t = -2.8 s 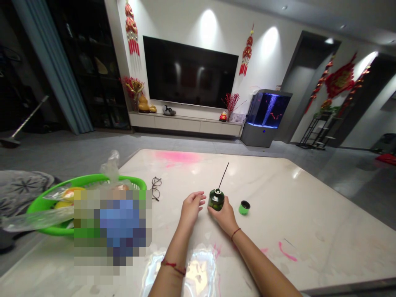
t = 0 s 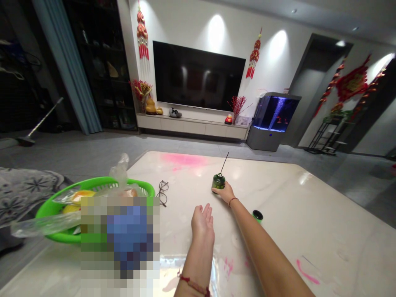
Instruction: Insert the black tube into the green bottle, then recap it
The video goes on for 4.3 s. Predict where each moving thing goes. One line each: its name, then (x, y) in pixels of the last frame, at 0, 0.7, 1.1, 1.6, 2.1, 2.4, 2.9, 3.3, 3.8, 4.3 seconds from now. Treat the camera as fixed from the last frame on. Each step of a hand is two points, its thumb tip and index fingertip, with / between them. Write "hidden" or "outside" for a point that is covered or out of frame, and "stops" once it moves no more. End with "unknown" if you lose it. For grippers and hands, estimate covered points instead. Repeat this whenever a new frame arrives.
left hand: (203, 206)/(203, 204) (208, 209)/(207, 206) (208, 207)/(208, 205) (209, 207)/(209, 201) (209, 207)/(209, 201) (209, 207)/(209, 202) (210, 209)/(208, 203) stops

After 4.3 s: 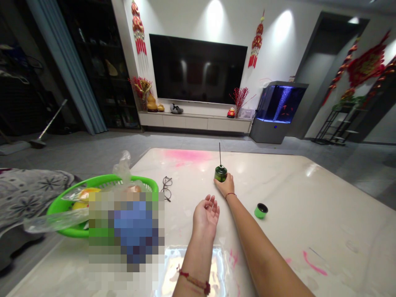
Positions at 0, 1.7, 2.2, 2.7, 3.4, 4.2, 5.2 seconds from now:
thin black and white tubes: (220, 153) (213, 156) (214, 156) (215, 157) (216, 159) (220, 160) (226, 161)

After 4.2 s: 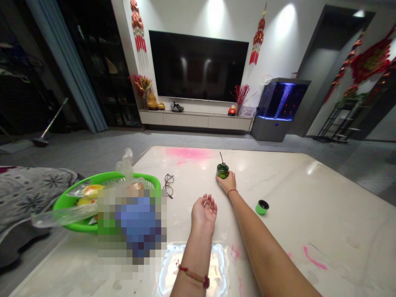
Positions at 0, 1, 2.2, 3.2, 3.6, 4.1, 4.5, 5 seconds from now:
thin black and white tubes: (222, 158) (227, 158) (233, 157) (231, 156) stops
left hand: (209, 200)/(205, 196) (209, 200)/(205, 196) (210, 201)/(206, 196) (209, 201)/(206, 196) (210, 201)/(205, 196) (209, 201)/(206, 196) (215, 196)/(209, 182) (218, 196)/(220, 194)

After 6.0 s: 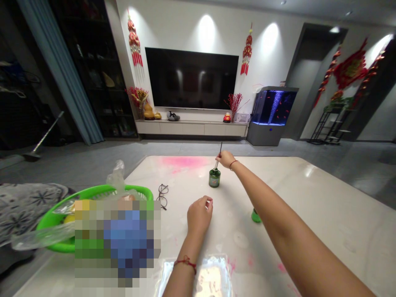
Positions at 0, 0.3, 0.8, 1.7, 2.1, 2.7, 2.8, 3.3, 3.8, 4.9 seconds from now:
green glass bottle: (214, 178) (214, 178) (214, 178) (214, 178) (214, 178) (210, 197) (209, 203) (209, 206) (207, 201) (227, 211)
shiny green cap: (256, 216) (256, 216) (256, 216) (219, 162) (216, 168) (210, 184) (210, 190) (211, 192) (209, 186) (235, 195)
thin black and white tubes: (219, 156) (235, 148) (242, 219) stops
left hand: (210, 203)/(212, 202) (211, 203)/(213, 202) (212, 204)/(213, 203) (212, 202)/(213, 202) (212, 203)/(213, 202) (209, 214)/(198, 200) (211, 214)/(197, 199) (217, 213)/(209, 200) (215, 207)/(206, 195) (234, 222)/(229, 205)
right hand: (217, 159)/(217, 161) (230, 151)/(231, 155) (238, 219)/(239, 214) (217, 166)/(218, 162) (213, 175)/(216, 167) (209, 201)/(210, 187) (209, 209)/(208, 192) (211, 197)/(207, 180) (221, 186)/(216, 173) (229, 206)/(226, 194)

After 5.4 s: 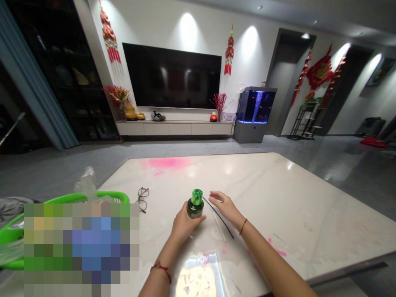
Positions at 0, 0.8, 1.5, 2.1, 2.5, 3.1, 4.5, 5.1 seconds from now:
green glass bottle: (196, 209) (200, 207) (200, 208) (201, 208) (203, 202) stops
shiny green cap: (197, 196) (200, 196) (200, 196) (201, 196) (203, 191) stops
thin black and white tubes: (219, 216) (219, 209) (219, 208) (219, 207) (217, 203) (217, 207) (231, 202) (231, 202)
left hand: (204, 216)/(196, 203) (209, 214)/(200, 203) (203, 220)/(196, 200) (203, 217)/(195, 204) (204, 212)/(198, 198) (205, 213)/(196, 207) (179, 196)/(194, 211) (198, 200)/(194, 194)
right hand: (209, 200)/(209, 194) (216, 213)/(219, 212) (217, 212)/(216, 208) (218, 210)/(214, 205) (216, 208)/(213, 203) (214, 209)/(212, 207) (225, 191)/(225, 215) (211, 203)/(213, 195)

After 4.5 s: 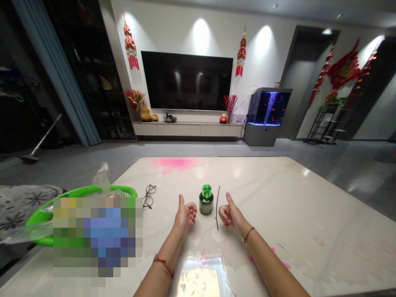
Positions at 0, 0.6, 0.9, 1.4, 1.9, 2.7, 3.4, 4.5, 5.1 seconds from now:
green glass bottle: (206, 204) (206, 204) (207, 202) (205, 206) (205, 211) (204, 222) (206, 223) (211, 217) (212, 216)
shiny green cap: (207, 191) (207, 191) (207, 190) (205, 194) (205, 198) (204, 207) (206, 208) (213, 196) (218, 200)
left hand: (182, 194)/(196, 210) (200, 200)/(198, 194) (204, 202)/(204, 194) (203, 207)/(203, 197) (205, 212)/(203, 201) (204, 222)/(204, 210) (201, 223)/(207, 213) (220, 222)/(213, 206) (218, 225)/(212, 209)
right hand: (227, 193)/(226, 217) (213, 204)/(216, 196) (208, 208)/(210, 196) (207, 212)/(209, 200) (207, 217)/(208, 204) (211, 225)/(210, 215) (202, 213)/(203, 202) (209, 193)/(210, 190) (209, 196)/(216, 199)

